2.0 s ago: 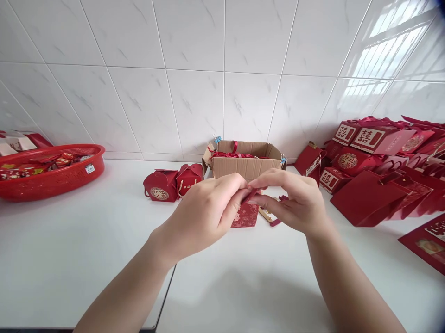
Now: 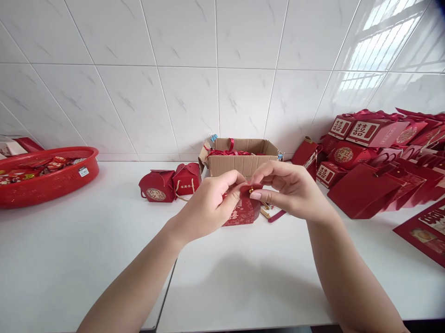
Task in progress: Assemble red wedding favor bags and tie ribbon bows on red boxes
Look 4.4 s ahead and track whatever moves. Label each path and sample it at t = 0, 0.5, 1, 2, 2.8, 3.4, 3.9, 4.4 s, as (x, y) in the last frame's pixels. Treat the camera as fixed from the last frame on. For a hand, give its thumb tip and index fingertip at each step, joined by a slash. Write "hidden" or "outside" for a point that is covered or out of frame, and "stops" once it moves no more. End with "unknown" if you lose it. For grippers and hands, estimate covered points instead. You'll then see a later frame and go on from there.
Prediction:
red favor bag with gold characters and floral print: (240, 213) (236, 207) (236, 207) (236, 207) (235, 207) (235, 208) (232, 205) (228, 206)
red handle strap: (248, 195) (237, 185) (233, 187) (233, 188) (227, 187) (224, 184) (221, 177) (223, 189)
left hand: (245, 187)/(244, 200) (232, 182)/(234, 182) (225, 190)/(233, 187) (230, 193)/(227, 197) (229, 195)/(217, 183) (213, 173)/(206, 177) (210, 155)/(200, 158) (231, 187)/(239, 183)
right hand: (256, 198)/(256, 190) (247, 193)/(244, 194) (245, 201)/(243, 200) (238, 188)/(242, 187) (236, 186)/(244, 181) (236, 190)/(243, 184) (235, 190)/(246, 185) (246, 196)/(257, 206)

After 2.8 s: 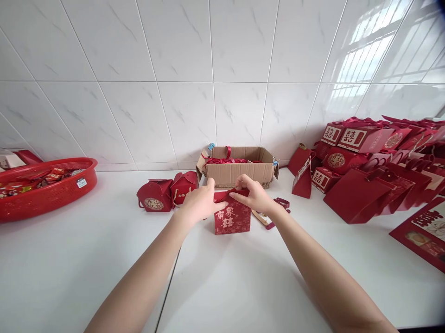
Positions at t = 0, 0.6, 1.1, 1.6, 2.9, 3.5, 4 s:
red favor bag with gold characters and floral print: (232, 215) (232, 216) (229, 214) (223, 215) (224, 218) (223, 214) (228, 207)
red handle strap: (224, 195) (221, 193) (218, 186) (218, 199) (222, 205) (221, 214) (223, 216)
left hand: (227, 203)/(215, 191) (210, 182)/(203, 186) (207, 165)/(198, 169) (226, 196)/(233, 193) (231, 200)/(238, 208) (228, 206)/(241, 202) (221, 219)/(234, 212)
right hand: (233, 194)/(240, 189) (233, 198)/(239, 192) (231, 198)/(242, 193) (240, 205)/(250, 214) (241, 213)/(257, 224) (242, 216)/(260, 238) (241, 212)/(264, 235)

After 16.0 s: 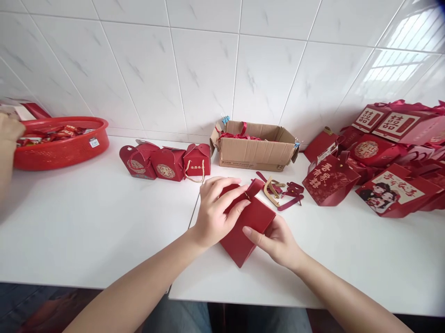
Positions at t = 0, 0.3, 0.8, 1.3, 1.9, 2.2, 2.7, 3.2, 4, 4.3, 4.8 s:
red favor bag with plain back: (247, 227) (242, 223) (243, 217) stops
red handle strap: (254, 188) (249, 180) (249, 184) (248, 184) (247, 183) (247, 184) (245, 186) stops
left hand: (244, 199)/(249, 189) (237, 196)/(245, 185) (240, 196)/(242, 186) (240, 195)/(238, 190) (239, 197)/(238, 189) (238, 197)/(240, 190) (237, 197)/(240, 191) (235, 198)/(238, 193) stops
right hand: (247, 230)/(242, 213) (240, 218)/(236, 204) (241, 219)/(240, 193) (240, 221)/(240, 193) (239, 220)/(243, 188) (241, 220)/(248, 188) (241, 220)/(247, 188) (240, 219)/(246, 188) stops

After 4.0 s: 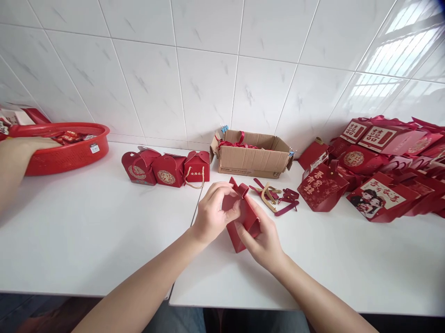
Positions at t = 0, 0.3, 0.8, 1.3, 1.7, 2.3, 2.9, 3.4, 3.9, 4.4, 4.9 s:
red favor bag with plain back: (241, 219) (242, 219) (241, 219) (242, 218) (242, 219) (242, 222) (242, 224) (242, 224) (242, 223) (238, 228) (239, 231)
left hand: (238, 201)/(237, 197) (238, 201)/(237, 197) (236, 200)/(237, 198) (235, 201)/(235, 200) (237, 201)/(241, 198) (237, 201)/(240, 201) (240, 203)/(241, 197) (239, 203)/(240, 200) (234, 200)/(236, 195) (233, 190)/(236, 181) (237, 195)/(230, 187)
right hand: (241, 223)/(244, 193) (241, 223)/(245, 193) (240, 223)/(243, 194) (241, 222)/(246, 193) (242, 222)/(244, 193) (237, 228)/(245, 196) (240, 228)/(245, 196) (244, 223)/(246, 195) (245, 222)/(245, 194) (266, 212)/(239, 205) (248, 204)/(257, 211)

